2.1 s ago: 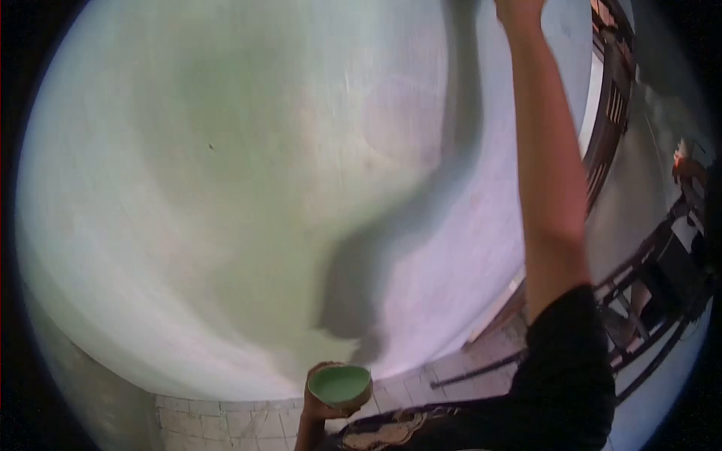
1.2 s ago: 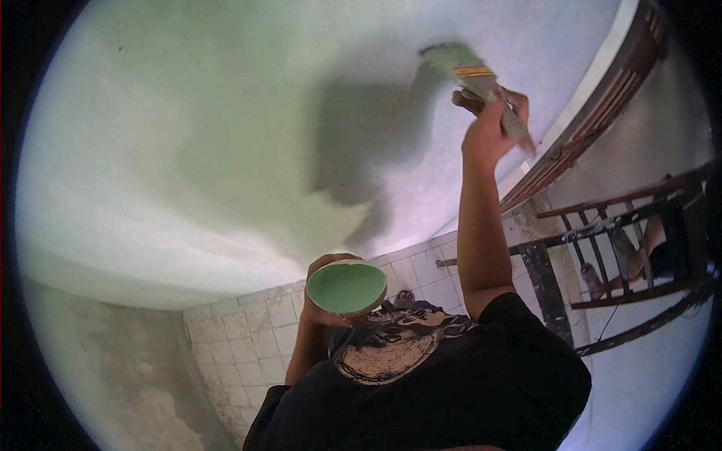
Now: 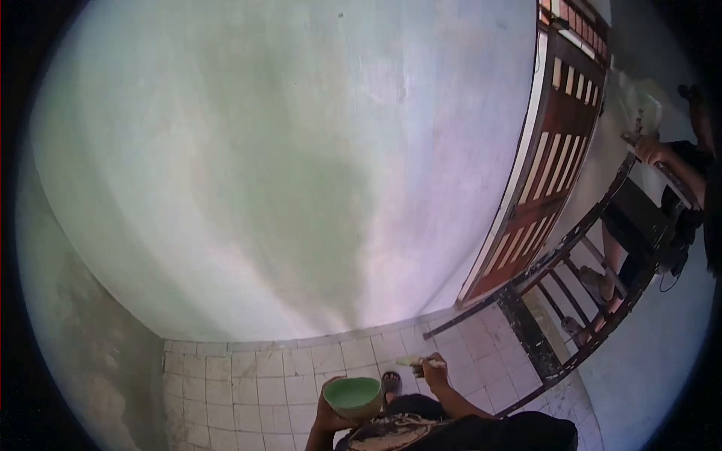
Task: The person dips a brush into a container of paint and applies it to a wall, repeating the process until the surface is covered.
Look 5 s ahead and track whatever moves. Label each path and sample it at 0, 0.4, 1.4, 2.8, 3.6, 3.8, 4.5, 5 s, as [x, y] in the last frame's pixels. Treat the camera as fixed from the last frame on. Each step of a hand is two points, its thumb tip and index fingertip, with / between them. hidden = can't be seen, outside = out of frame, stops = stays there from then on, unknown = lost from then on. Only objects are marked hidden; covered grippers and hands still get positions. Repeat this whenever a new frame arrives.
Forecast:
cut plastic container of green paint: [353, 398] [348, 386] [366, 286] [364, 352] [359, 406] [354, 410] [360, 405] [341, 407]
paintbrush: [417, 362] [415, 351] [421, 213] [413, 319] [352, 358] [345, 363] [377, 350] [383, 350]
left hand: [364, 422]/[341, 379] [363, 407]/[338, 366] [387, 303]/[353, 272] [388, 374]/[353, 336] [370, 416]/[353, 392] [377, 424]/[344, 394] [387, 423]/[338, 390] [369, 424]/[320, 395]
right hand: [422, 360]/[426, 363] [421, 347]/[421, 349] [420, 217]/[424, 216] [412, 318]/[413, 317] [368, 360]/[362, 356] [360, 367]/[356, 360] [390, 350]/[384, 342] [400, 345]/[392, 339]

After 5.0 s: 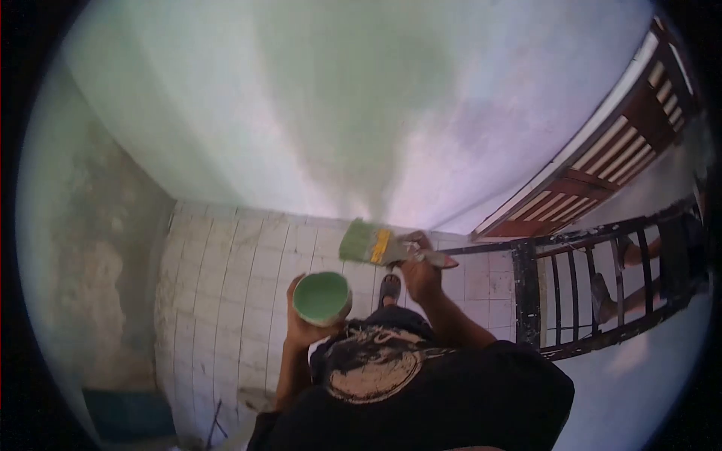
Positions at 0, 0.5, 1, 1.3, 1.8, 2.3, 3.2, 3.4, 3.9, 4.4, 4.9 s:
cut plastic container of green paint: [323, 299] [323, 304] [323, 306] [330, 307] [332, 307] [331, 303] [309, 294] [307, 293] [295, 277] [286, 278] [289, 276]
paintbrush: [391, 248] [388, 235] [340, 293] [340, 297] [333, 294] [345, 284] [319, 293] [319, 292] [313, 270] [296, 262] [310, 255]
left hand: [345, 329]/[305, 278] [339, 331]/[298, 283] [337, 332]/[301, 284] [339, 332]/[311, 284] [341, 332]/[314, 285] [341, 328]/[311, 281] [324, 322]/[288, 273] [322, 321]/[287, 273] [313, 305]/[280, 259] [304, 306]/[270, 258] [308, 305]/[272, 256]
right hand: [412, 249]/[406, 239] [405, 252]/[407, 229] [366, 295]/[350, 277] [352, 306]/[334, 296] [343, 303]/[325, 293] [361, 289]/[346, 277] [333, 301]/[315, 294] [333, 298]/[317, 293] [323, 274]/[306, 270] [310, 264]/[291, 258] [327, 261]/[317, 244]

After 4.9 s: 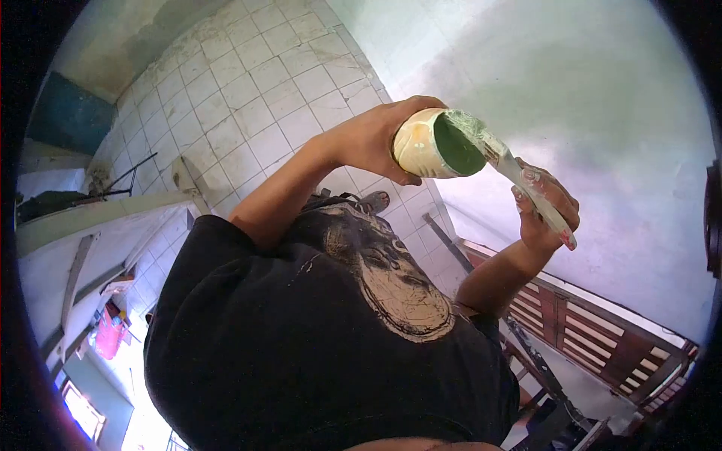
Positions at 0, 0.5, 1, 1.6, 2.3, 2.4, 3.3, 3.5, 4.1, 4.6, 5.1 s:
cut plastic container of green paint: [439, 143] [438, 144] [432, 154] [434, 164] [462, 167] [471, 173] [533, 204] [549, 201] [575, 214] [563, 199] [581, 181]
paintbrush: [508, 167] [521, 181] [507, 183] [499, 191] [509, 192] [510, 202] [555, 223] [576, 226] [595, 237] [683, 284] hidden
left hand: [415, 183]/[448, 111] [418, 185]/[453, 113] [414, 192]/[447, 120] [416, 203]/[449, 132] [448, 205]/[474, 131] [455, 214]/[483, 139] [515, 231]/[542, 185] [532, 225]/[559, 185] [563, 235]/[582, 204] [551, 221]/[569, 190] [571, 204]/[586, 168]
right hand: [514, 191]/[530, 174] [537, 201]/[548, 192] [528, 194]/[531, 179] [522, 196]/[527, 183] [511, 215]/[519, 207] [523, 225]/[522, 215] [557, 239]/[556, 235] [576, 242]/[575, 239] [594, 250]/[594, 246] [678, 293]/[678, 293] unknown

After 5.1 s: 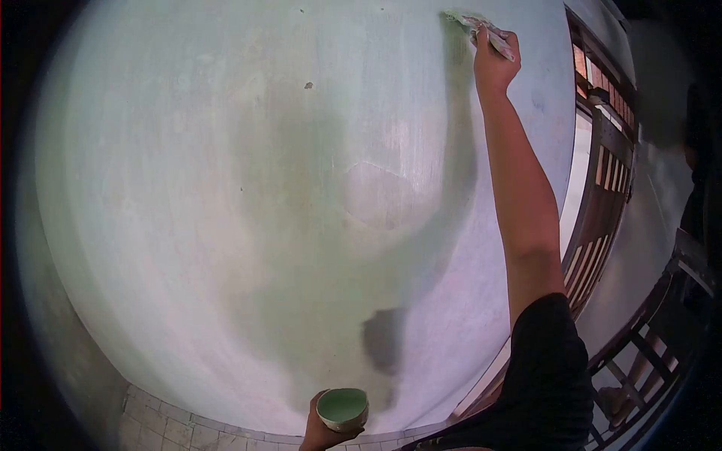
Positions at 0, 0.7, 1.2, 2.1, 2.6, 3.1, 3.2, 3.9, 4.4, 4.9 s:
cut plastic container of green paint: [343, 409] [354, 402] [354, 414] [346, 414] [347, 427] [352, 429] [352, 431] [348, 441] [350, 445] [352, 448]
paintbrush: [482, 30] [476, 30] [488, 107] [478, 200] [472, 245] [465, 283] [465, 261] [454, 305] [488, 226] [446, 337]
left hand: [363, 431]/[332, 395] [374, 422]/[343, 385] [370, 436]/[339, 396] [364, 437]/[333, 397] [366, 447]/[333, 408] [370, 450]/[341, 409] outside/[341, 412] outside/[342, 420] outside/[341, 422] outside/[343, 423]
right hand: [480, 29]/[491, 37] [477, 30]/[488, 37] [486, 88]/[494, 96] [477, 191]/[486, 199] [488, 63]/[496, 77] [467, 273]/[473, 282] [468, 249]/[473, 255] [457, 303]/[462, 313] [478, 224]/[480, 228] [446, 337]/[449, 342]

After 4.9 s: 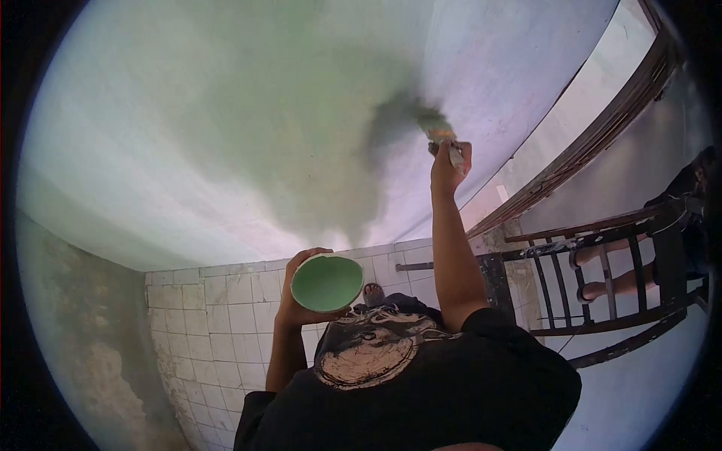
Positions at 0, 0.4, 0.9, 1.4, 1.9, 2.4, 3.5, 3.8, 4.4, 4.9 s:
cut plastic container of green paint: [327, 284] [329, 290] [331, 293] [333, 296] [336, 298] [341, 301] [337, 275] [352, 246] [343, 227] [339, 235]
paintbrush: [443, 138] [515, 41] [433, 169] [449, 106] [447, 109] [428, 147] [514, 18] hidden [486, 18] [474, 46]
right hand: [444, 137]/[447, 143] [497, 24]/[497, 33] [433, 162]/[434, 168] [449, 114]/[454, 121] [451, 107]/[458, 109] [432, 147]/[433, 151] [517, 26]/[530, 18] unknown

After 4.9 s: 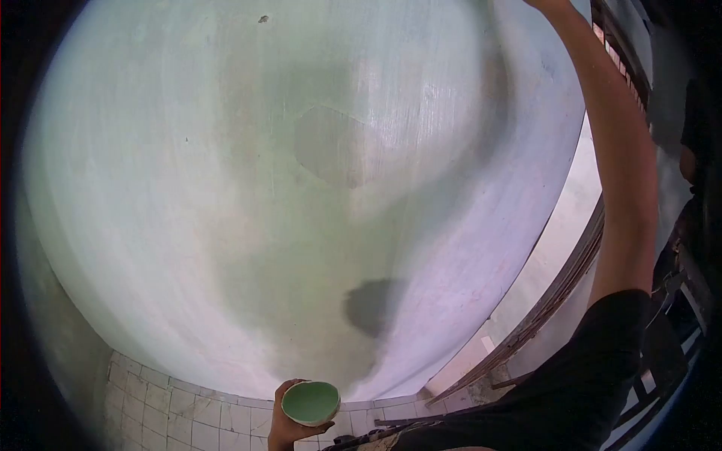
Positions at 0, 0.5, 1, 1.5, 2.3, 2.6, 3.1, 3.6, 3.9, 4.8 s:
cut plastic container of green paint: [311, 403] [305, 402] [309, 397] [318, 401] [297, 433] [295, 436] [310, 436] [314, 435] [308, 430] [290, 438]
paintbrush: [439, 245] [429, 268] outside [405, 320] [387, 348] [432, 244] [404, 342] [429, 314] [401, 339] [402, 343]
left hand: [333, 427]/[297, 382] [326, 426]/[289, 378] [331, 420]/[294, 376] [334, 423]/[302, 378] outside/[286, 406] outside/[283, 408] outside/[297, 410] outside/[311, 408] outside/[308, 404] outside/[287, 411]
right hand: outside [440, 267]/[430, 255] outside [413, 326]/[411, 320] [396, 352]/[391, 348] [439, 255]/[437, 242] [410, 350]/[405, 341] [429, 321]/[434, 320] [404, 341]/[407, 344] [402, 337]/[405, 343]

